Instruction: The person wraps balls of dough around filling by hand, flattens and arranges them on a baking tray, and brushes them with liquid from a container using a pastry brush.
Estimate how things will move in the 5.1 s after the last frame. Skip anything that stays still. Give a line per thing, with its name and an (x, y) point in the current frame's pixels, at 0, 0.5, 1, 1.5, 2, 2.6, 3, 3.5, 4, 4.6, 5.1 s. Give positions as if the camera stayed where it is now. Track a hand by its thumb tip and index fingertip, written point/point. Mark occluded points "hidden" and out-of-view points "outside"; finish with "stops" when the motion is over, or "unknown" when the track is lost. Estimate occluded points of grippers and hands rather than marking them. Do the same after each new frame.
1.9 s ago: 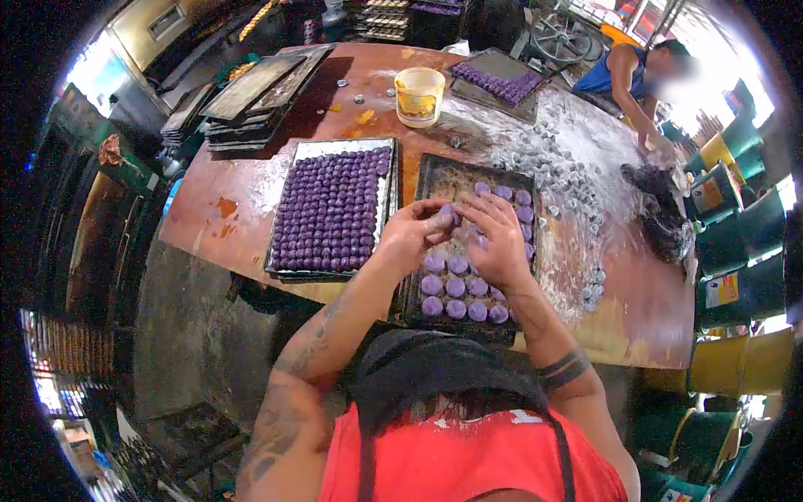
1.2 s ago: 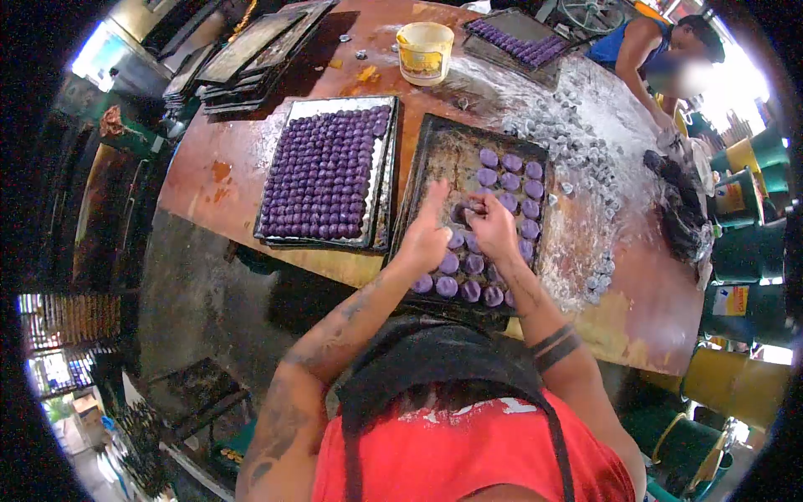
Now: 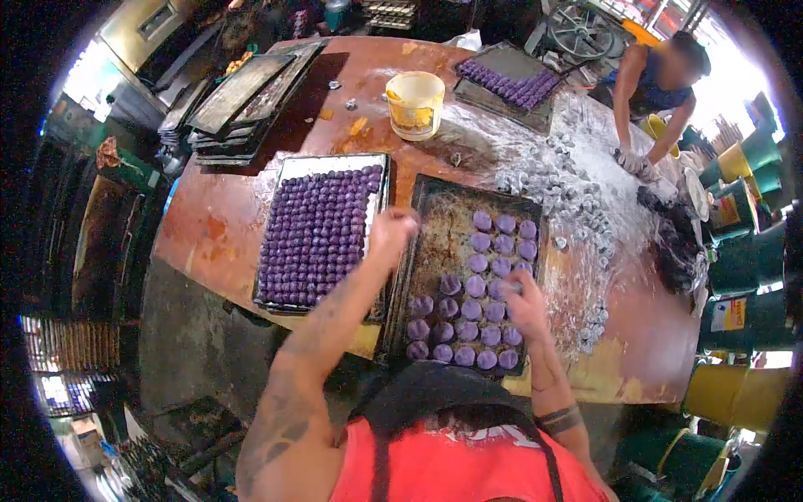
purple dough piece: (508, 287) (447, 280) (453, 270) (473, 278) (425, 278) stops
purple dough piece: hidden hidden hidden hidden hidden hidden (556, 280) (480, 291) (486, 268) (469, 295) (452, 257)
dark purple filling ball: (412, 222) (439, 275) hidden hidden hidden hidden hidden hidden hidden hidden hidden
dark purple filling ball: hidden hidden hidden hidden hidden hidden (424, 271) (472, 293) hidden hidden hidden
left hand: (413, 222)/(411, 214) (434, 281)/(432, 260) (451, 272)/(450, 258) (458, 286)/(462, 275) (388, 289)/(376, 257) (355, 248)/(346, 245) (430, 273)/(425, 263) (468, 296)/(469, 281) (485, 289)/(482, 272) (471, 298)/(470, 287) (367, 267)/(364, 256)
right hand: (502, 287)/(505, 279) (446, 295)/(446, 271) (470, 283)/(461, 264) (443, 294)/(452, 267) (429, 282)/(430, 263) (591, 309)/(601, 296) (553, 286)/(560, 276) (480, 304)/(480, 286) (499, 287)/(500, 267) (464, 310)/(471, 291) (445, 274)/(453, 243)

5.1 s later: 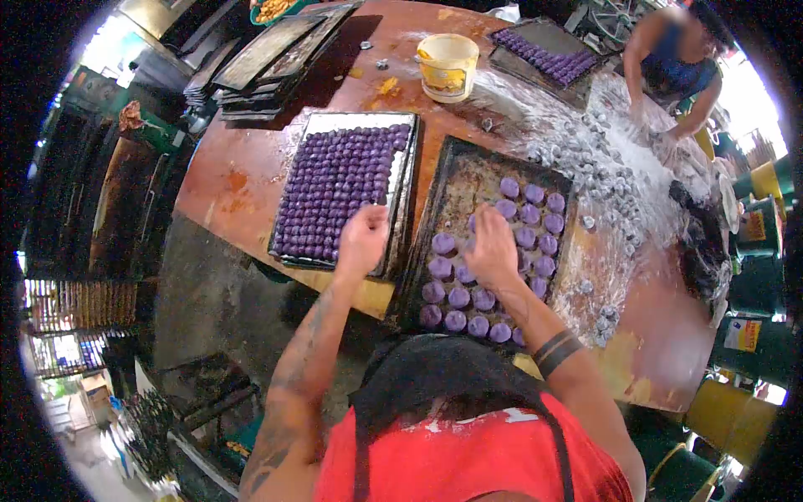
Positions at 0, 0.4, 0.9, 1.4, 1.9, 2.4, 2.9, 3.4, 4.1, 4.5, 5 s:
purple dough piece: hidden hidden (496, 250) (502, 230) (489, 254) (455, 228) (448, 220) stops
purple dough piece: hidden hidden hidden hidden hidden hidden hidden (521, 233) (502, 236) (491, 237) (477, 231)
dark purple filling ball: hidden (380, 201) (484, 247) hidden hidden hidden hidden hidden hidden hidden hidden
dark purple filling ball: hidden hidden hidden hidden hidden hidden (367, 221) (454, 223) (500, 229) hidden hidden
left hand: (386, 223)/(384, 212) (383, 209)/(379, 202) (491, 252)/(494, 235) (493, 235)/(495, 216) (502, 258)/(503, 242) (438, 255)/(432, 223) (371, 223)/(364, 220) (459, 227)/(457, 212) (487, 234)/(489, 221) (493, 236)/(493, 218) (466, 243)/(466, 212)
right hand: (467, 238)/(478, 207) (576, 284)/(586, 268) (504, 261)/(504, 239) (508, 240)/(513, 220) (468, 273)/(477, 246) (460, 227)/(461, 218) (520, 201)/(520, 181) (515, 248)/(523, 230) (507, 239)/(513, 219) (485, 253)/(493, 222) (476, 239)/(480, 229)

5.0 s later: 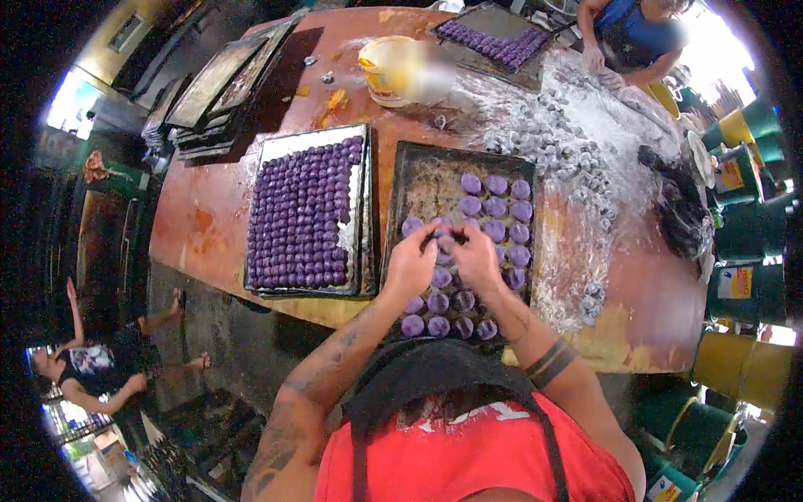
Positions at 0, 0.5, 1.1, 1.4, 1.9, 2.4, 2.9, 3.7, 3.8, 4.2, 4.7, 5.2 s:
purple dough piece: (444, 235) (444, 219) (445, 202) stops
purple dough piece: hidden hidden (569, 273) (466, 255) (463, 239) (447, 251) (424, 230) (415, 201) stops
purple dough piece: hidden hidden hidden hidden hidden hidden hidden hidden hidden (480, 266) (458, 242) (437, 213)
dark purple filling ball: hidden (316, 234) (408, 240) (459, 264) hidden hidden hidden hidden hidden hidden hidden hidden
dark purple filling ball: hidden hidden hidden hidden hidden hidden hidden (328, 249) (328, 246) (455, 257) hidden hidden
left hand: (434, 249)/(429, 218) (324, 236)/(321, 233) (402, 247)/(404, 230) (464, 265)/(466, 246) (451, 252)/(450, 232) (443, 249)/(449, 234) (408, 246)/(411, 225) (333, 256)/(330, 247) (326, 248)/(326, 239) (455, 263)/(452, 245) (445, 248)/(444, 232) (434, 219)/(434, 203)
right hand: (443, 244)/(446, 232) (423, 224)/(432, 198) (567, 280)/(574, 268) (480, 271)/(476, 258) (464, 252)/(465, 235) (432, 281)/(425, 245) (419, 233)/(422, 221) (525, 251)/(531, 239) (573, 285)/(576, 276) (488, 281)/(491, 260) (458, 254)/(456, 236) (451, 238)/(448, 216)

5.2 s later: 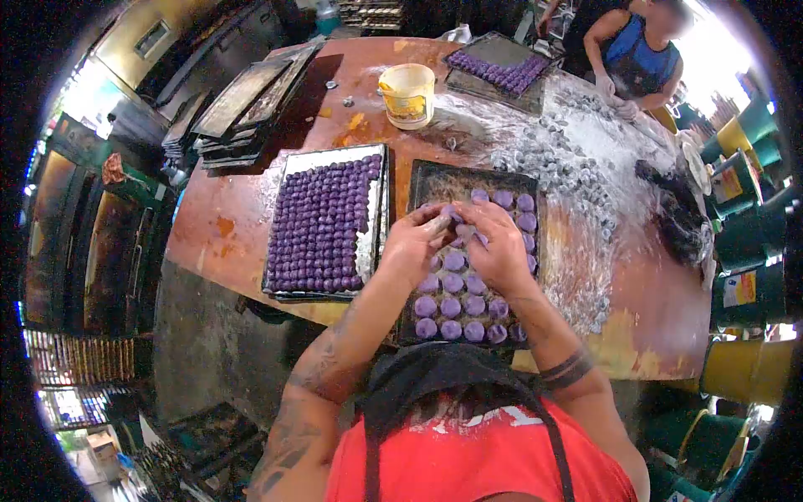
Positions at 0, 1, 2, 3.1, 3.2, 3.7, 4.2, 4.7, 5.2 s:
pastry brush with yellow handle: hidden hidden hidden hidden hidden hidden hidden (402, 95) (407, 68)
purple dough piece: (450, 216) hidden (458, 193) stops
purple dough piece: hidden hidden (499, 247) (480, 224) (472, 238) (431, 239) (431, 213) (431, 191) (431, 191)
left hand: (448, 218)/(449, 206) (362, 249)/(358, 231) (405, 233)/(405, 222) (488, 231)/(482, 221) (482, 242)/(473, 228) (431, 244)/(421, 228) (369, 233)/(369, 220) (371, 201)/(371, 193) (404, 107)/(395, 94)
right hand: (464, 234)/(461, 213) (452, 207)/(458, 178) (498, 259)/(501, 239) (505, 246)/(497, 232) (494, 258)/(489, 235) (436, 250)/(439, 234) (422, 201)/(424, 186) (407, 95)/(402, 95) (401, 64)/(407, 59)

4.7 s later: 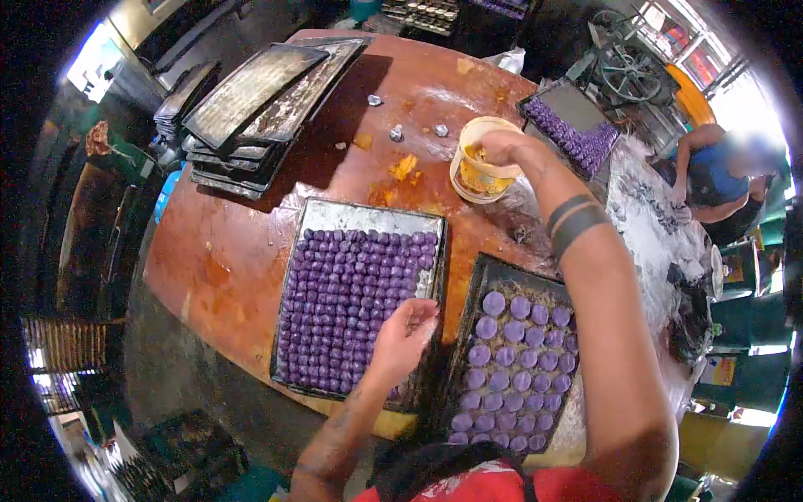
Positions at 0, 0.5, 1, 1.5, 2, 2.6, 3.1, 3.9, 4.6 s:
pastry brush with yellow handle: (477, 154) (506, 132) (516, 167) (531, 165) (573, 222) (556, 358) (579, 315) (526, 364) (593, 416)
yellow plastic tub: (487, 163) (491, 163) (499, 179) (508, 186) (499, 182) stops
left hand: (432, 322)/(431, 307) (491, 191)/(484, 169) (493, 211)/(491, 195) (503, 213)/(500, 193) (497, 206)/(486, 184) (426, 297)/(417, 276) (353, 381)/(349, 368) (387, 401)/(386, 388) (390, 439)/(386, 427)
right hand: (485, 158)/(475, 153) (502, 125)/(508, 118) (515, 161)/(520, 149) (528, 147)/(539, 140) (581, 197)/(589, 192) (557, 359)/(564, 353) (575, 311)/(579, 312) (529, 362)/(540, 358) (581, 416)/(579, 412)

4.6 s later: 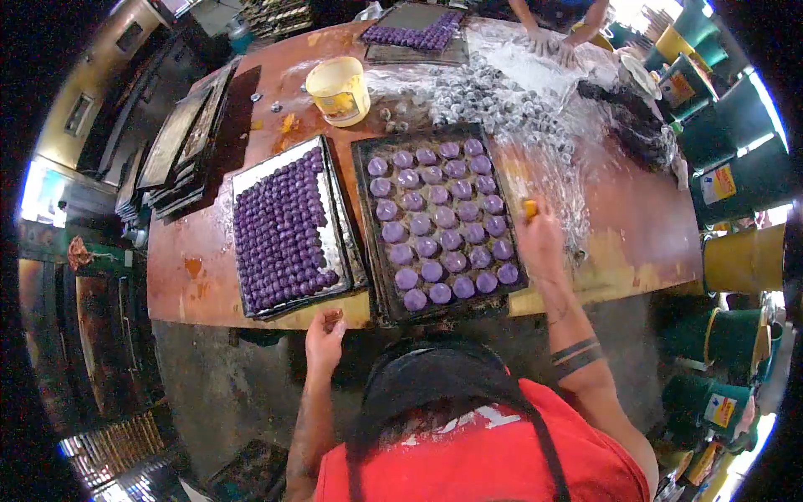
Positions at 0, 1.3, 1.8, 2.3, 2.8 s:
pastry brush with yellow handle: (529, 211) (389, 159) (443, 199) (505, 224) (539, 253)
left hand: (344, 321)/(338, 312) (309, 367)/(303, 359) (319, 357)/(313, 347) (370, 333)/(364, 323) (384, 315)/(376, 303)
right hand: (513, 215)/(513, 216) (380, 150)/(385, 144) (451, 189)/(452, 184) (519, 241)/(506, 229) (561, 243)/(563, 236)

